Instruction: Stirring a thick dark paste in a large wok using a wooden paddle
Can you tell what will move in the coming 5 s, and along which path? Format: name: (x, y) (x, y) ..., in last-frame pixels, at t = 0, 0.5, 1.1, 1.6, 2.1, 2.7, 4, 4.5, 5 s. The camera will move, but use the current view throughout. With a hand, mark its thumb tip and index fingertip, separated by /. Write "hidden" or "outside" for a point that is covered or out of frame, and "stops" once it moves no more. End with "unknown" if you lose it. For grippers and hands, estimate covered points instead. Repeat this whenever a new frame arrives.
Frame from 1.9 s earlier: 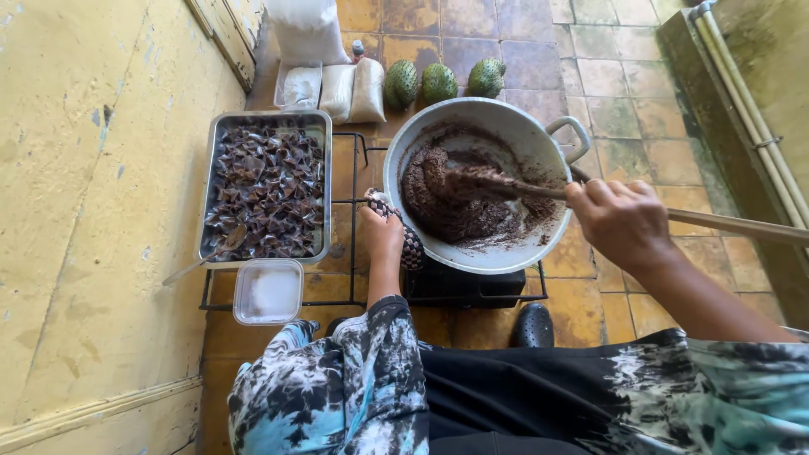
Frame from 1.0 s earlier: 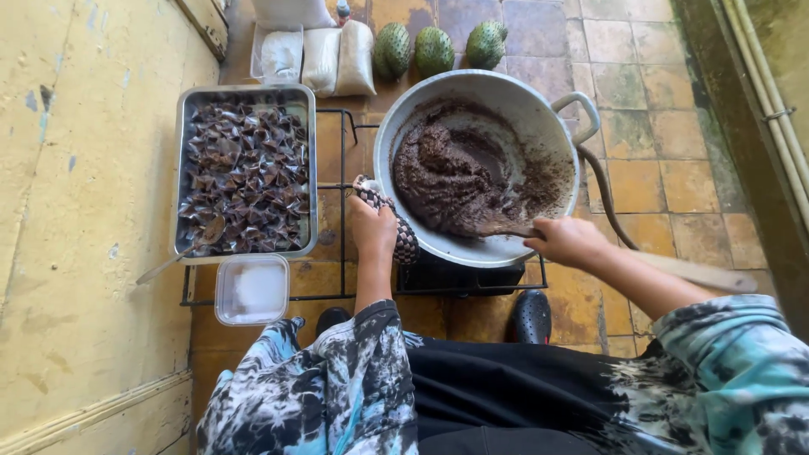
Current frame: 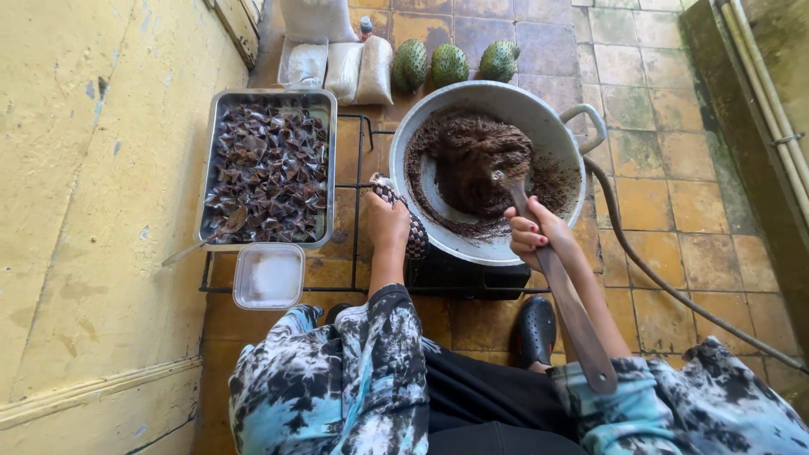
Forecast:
long wooden paddle: (544, 253) (533, 251) (562, 240) (635, 222) (645, 208) (675, 162) (515, 244) (567, 256) (607, 227)
right hand: (529, 196)/(508, 212) (528, 190)/(503, 205) (529, 201)/(528, 218) (562, 200)/(565, 188) (576, 191)/(579, 177) (612, 170)/(614, 163) (502, 187)/(486, 197) (552, 188)/(530, 200) (569, 212)/(578, 230)

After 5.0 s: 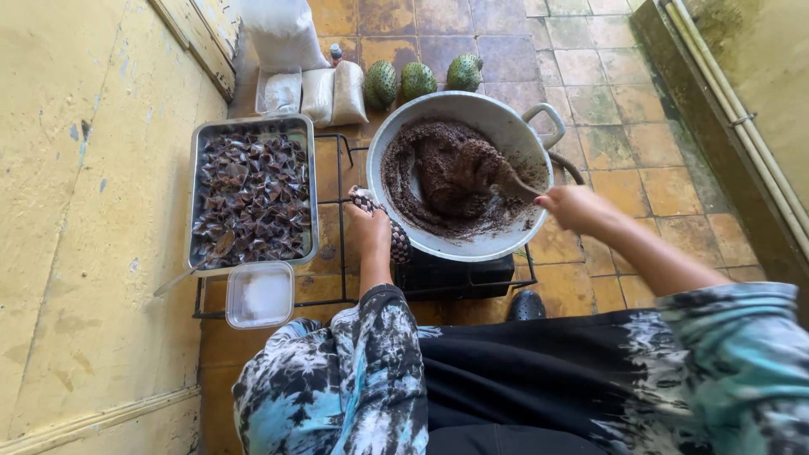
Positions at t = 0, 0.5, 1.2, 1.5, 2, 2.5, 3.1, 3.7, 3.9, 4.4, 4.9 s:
long wooden paddle: (575, 212) (588, 213) (599, 189) (630, 180) (609, 183) (645, 176) (620, 224) stops
right hand: (539, 203)/(550, 219) (543, 202)/(531, 181) (558, 189)/(551, 177) (574, 185)/(564, 172) (565, 180)/(550, 180) (602, 176)/(594, 156) (571, 226)/(570, 204) (563, 224)/(557, 206) (561, 230)/(556, 208) (565, 228)/(555, 208) (559, 224)/(553, 205)

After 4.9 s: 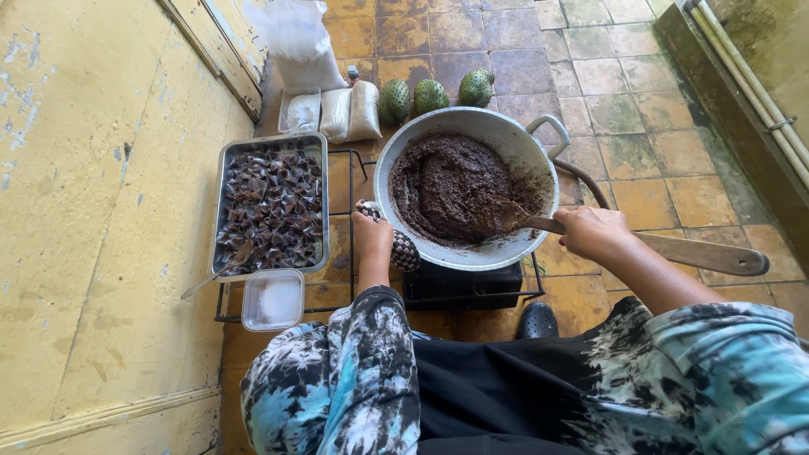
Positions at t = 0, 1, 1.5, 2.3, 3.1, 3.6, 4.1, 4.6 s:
long wooden paddle: (619, 240) (613, 250) (615, 242) (618, 207) (626, 217) (618, 210) (569, 132) (552, 153)
checkered pot holder cloth: (397, 241) (380, 232) (380, 229) (392, 240) (387, 238) (389, 246) stops
left hand: (382, 226)/(369, 217) (369, 218)/(360, 208) (369, 215)/(361, 207) (374, 226)/(367, 220) (374, 225)/(346, 214) (377, 226)/(349, 221) (379, 235)/(354, 224) (376, 234)/(351, 223)
right hand: (562, 237)/(557, 218) (558, 250)/(553, 233) (558, 244)/(552, 228) (578, 204)/(561, 184) (578, 215)/(571, 212) (571, 200)/(570, 182) (528, 146)/(517, 133) (517, 173)/(497, 165)

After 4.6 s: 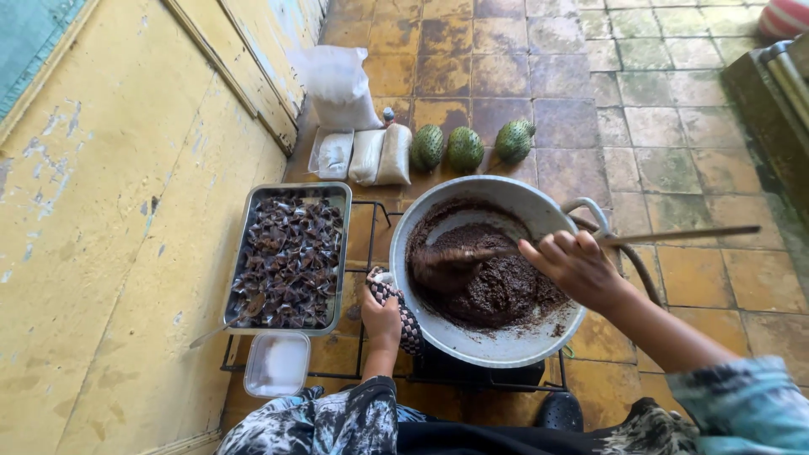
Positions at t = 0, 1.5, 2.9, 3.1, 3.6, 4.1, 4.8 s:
long wooden paddle: (588, 243) (557, 349) (564, 373) (581, 353) (647, 357) (472, 341) (548, 369)
checkered pot holder cloth: (402, 315) (417, 307) (409, 309) stops
left hand: (389, 299)/(366, 281) (401, 292)/(389, 278) (394, 293)/(377, 275) (394, 294)/(377, 275) (400, 289)/(386, 270) stops
right hand: (546, 257)/(525, 247) (518, 349)/(526, 339) (540, 315)/(521, 330) (547, 313)/(541, 319) (594, 357)/(602, 355) (446, 309)/(451, 316) (545, 313)/(515, 317)

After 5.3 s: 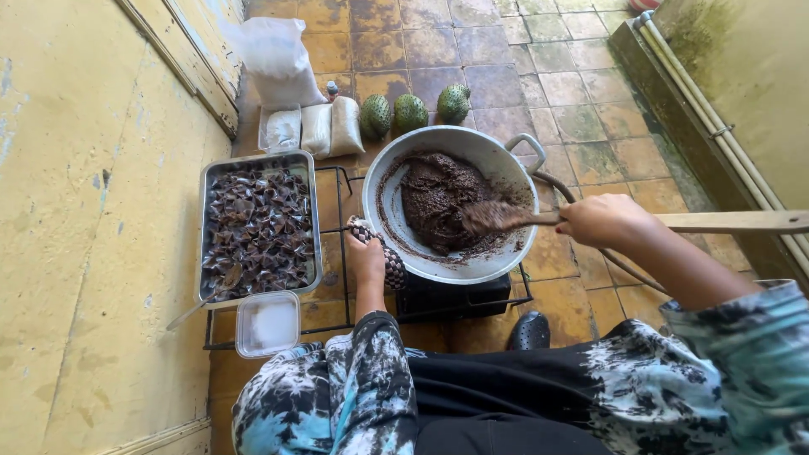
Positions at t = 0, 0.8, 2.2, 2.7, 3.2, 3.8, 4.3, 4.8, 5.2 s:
long wooden paddle: (626, 221) (556, 168) (556, 204) (560, 192) (607, 213) (505, 272) (499, 261) (525, 245) (513, 272)
right hand: (557, 229)/(563, 225) (521, 170)/(517, 160) (511, 201)/(511, 189) (543, 188)/(515, 183) (558, 219)/(566, 216) (459, 258)/(471, 255) (480, 216)/(463, 225) (515, 202)/(491, 217) (495, 228)/(483, 247)

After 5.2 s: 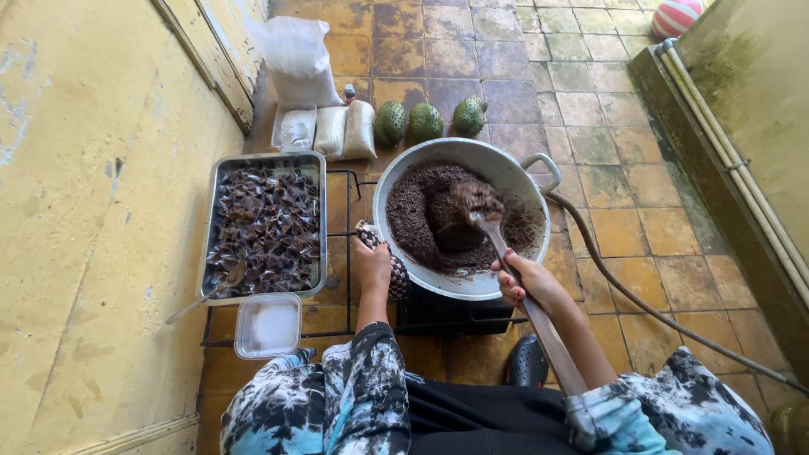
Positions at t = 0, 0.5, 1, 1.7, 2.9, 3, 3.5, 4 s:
long wooden paddle: (523, 294) (523, 305) (521, 275) (631, 218) (470, 272) (493, 280) (522, 269) (520, 286)
right hand: (509, 248)/(495, 266) (501, 261)/(490, 277) (495, 258)/(502, 242) (590, 225)/(592, 227) (464, 229)/(448, 239) (485, 234)/(469, 245) (517, 231)/(494, 240) (504, 242)/(492, 251)

